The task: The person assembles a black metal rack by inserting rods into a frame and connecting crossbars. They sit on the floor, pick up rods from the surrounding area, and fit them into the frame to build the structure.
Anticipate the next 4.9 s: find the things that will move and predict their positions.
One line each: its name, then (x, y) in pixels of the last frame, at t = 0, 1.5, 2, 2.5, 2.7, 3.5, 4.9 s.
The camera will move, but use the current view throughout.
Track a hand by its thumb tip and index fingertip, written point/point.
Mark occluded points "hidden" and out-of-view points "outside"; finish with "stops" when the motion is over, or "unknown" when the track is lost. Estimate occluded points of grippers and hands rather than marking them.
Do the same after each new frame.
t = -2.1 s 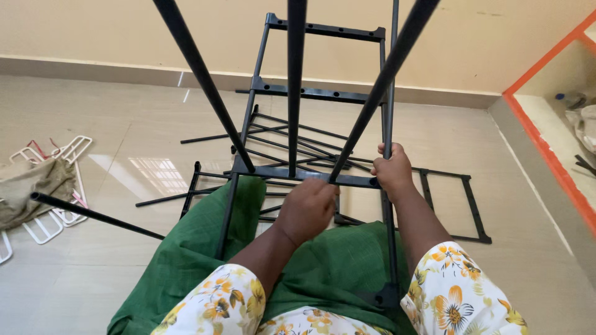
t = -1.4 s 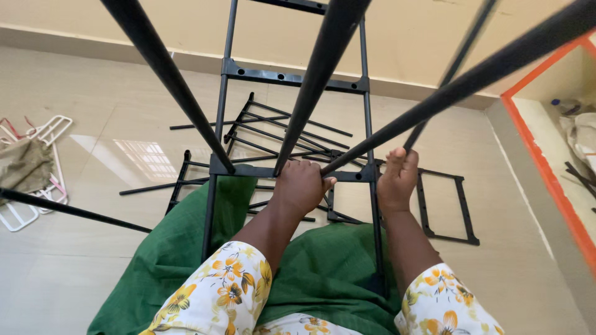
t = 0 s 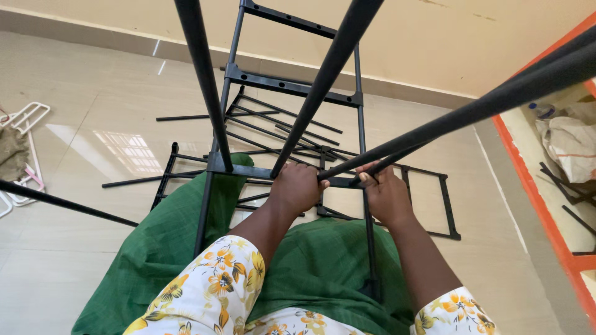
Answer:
black ladder-shaped rack frame: (287, 174) (297, 180) (293, 185) (299, 175) (295, 175) (298, 175) (279, 170)
black metal rod: (466, 114) (563, 91) (414, 78) (440, 93) (446, 98) (436, 98) (339, 101)
left hand: (329, 184)/(313, 183) (337, 196)/(319, 192) (330, 194)/(309, 193) (331, 185)/(322, 162) (293, 196)/(292, 191) (234, 189)/(234, 180) (229, 209)/(229, 207)
right hand: (363, 174)/(367, 168) (433, 152)/(426, 147) (386, 173)/(399, 161) (371, 195)/(367, 189) (371, 192)/(365, 185) (366, 195)/(362, 189) (352, 208)/(349, 210)

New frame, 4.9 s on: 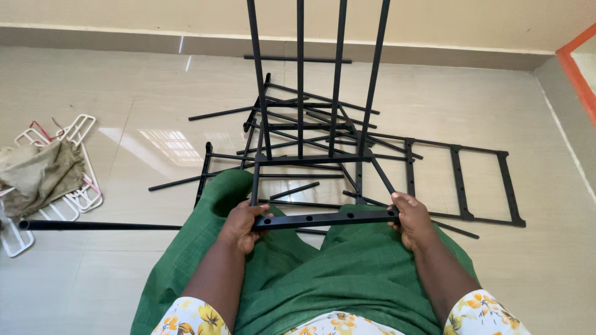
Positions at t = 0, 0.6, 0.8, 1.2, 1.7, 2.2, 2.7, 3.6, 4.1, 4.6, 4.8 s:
black ladder-shaped rack frame: (312, 159) (313, 164) (312, 165) (314, 164) (313, 166) (311, 165) (311, 160) (304, 151) (310, 150) (305, 140) (305, 142)
black metal rod: (374, 74) (372, 85) (372, 85) (371, 89) (371, 93) (387, 94) (387, 80) (368, 86) (373, 80) (360, 93) (362, 100)
left hand: (265, 204)/(265, 201) (263, 210)/(262, 204) (263, 209)/(261, 204) (258, 203)/(249, 193) (256, 198)/(255, 194) (263, 200)/(260, 189) (258, 187)/(263, 176) (255, 192)/(251, 185) (260, 202)/(257, 195) (255, 194)/(261, 196) (253, 195)/(257, 199)
right hand: (395, 195)/(391, 196) (390, 198)/(387, 199) (390, 200)/(387, 202) (386, 200)/(383, 201) (384, 203)/(388, 198) (318, 261)/(313, 253) outside/(220, 321) (321, 239)/(316, 223) (317, 221)/(316, 210) (313, 242)/(312, 226) (314, 240)/(310, 221)

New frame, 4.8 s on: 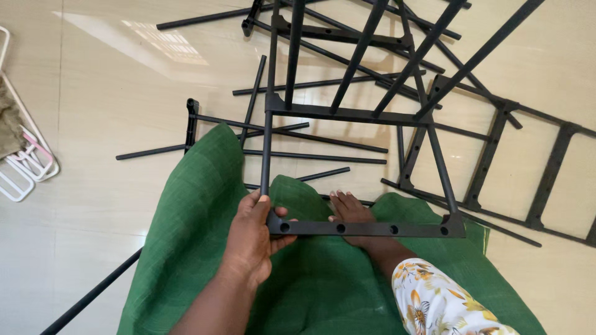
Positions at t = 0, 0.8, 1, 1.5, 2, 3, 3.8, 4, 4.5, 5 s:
black ladder-shaped rack frame: (349, 114) (351, 113) (349, 115) (352, 118) (351, 120) (373, 88) (355, 88) (357, 102) (339, 152) (339, 152)
black metal rod: (479, 56) (463, 66) (462, 68) (475, 63) (503, 51) outside outside outside (521, 169) (521, 169)
black connector bar with attached rods: (193, 135) (202, 107) (190, 127) (176, 123) (222, 114) (312, 226) outside outside outside (345, 237)
black metal rod: hidden hidden hidden (328, 168) (326, 169) (381, 178) (504, 297) (483, 292) (449, 239) (467, 213)
left hand: (264, 196)/(269, 193) (262, 196)/(266, 194) (261, 198)/(266, 195) (272, 191)/(274, 181) (278, 191)/(274, 175) (292, 128)/(285, 107) (289, 138)/(281, 119) (305, 151)/(290, 134) (258, 156)/(231, 132) (239, 152)/(225, 144)
right hand: (332, 221)/(331, 198) (344, 243)/(341, 233) (350, 223)/(347, 209) (347, 180)/(348, 176) (346, 184)/(353, 176) (469, 243)/(475, 222) outside outside outside outside

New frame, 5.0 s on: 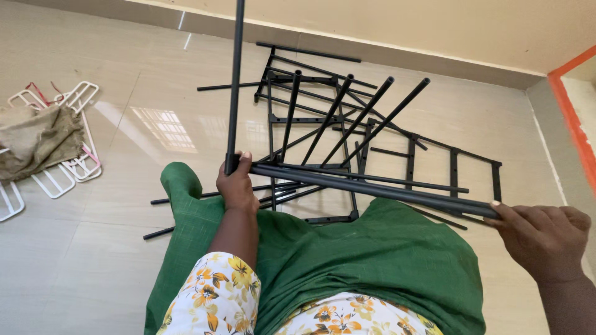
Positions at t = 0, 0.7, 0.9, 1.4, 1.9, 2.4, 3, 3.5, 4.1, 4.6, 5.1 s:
black connector bar with attached rods: (312, 178) (304, 199) (298, 199) (297, 204) (304, 198) (305, 206) (304, 207) (305, 199) (300, 196) (299, 197) (297, 205)
black metal rod: (391, 194) (416, 197) (414, 196) (408, 194) (421, 221) (422, 207) (415, 213) (400, 203) (414, 215) (426, 191) (421, 200)
left hand: (245, 154)/(235, 153) (277, 172)/(281, 179) (278, 167)/(281, 176) (283, 165)/(287, 179) (297, 169)/(300, 183) (295, 167)/(297, 183) (295, 169)/(296, 185) (294, 169)/(295, 184) (291, 166)/(292, 182) (287, 166)/(291, 180) (291, 165)/(303, 171)
right hand: (493, 221)/(502, 210) (342, 207)/(327, 194) (339, 208)/(326, 197) (311, 213)/(317, 203) (310, 210)/(320, 212) (314, 215)/(316, 208) (314, 218)/(312, 208) (311, 215)/(308, 204) (331, 213)/(342, 211) (333, 211)/(325, 197) (331, 213)/(321, 204)

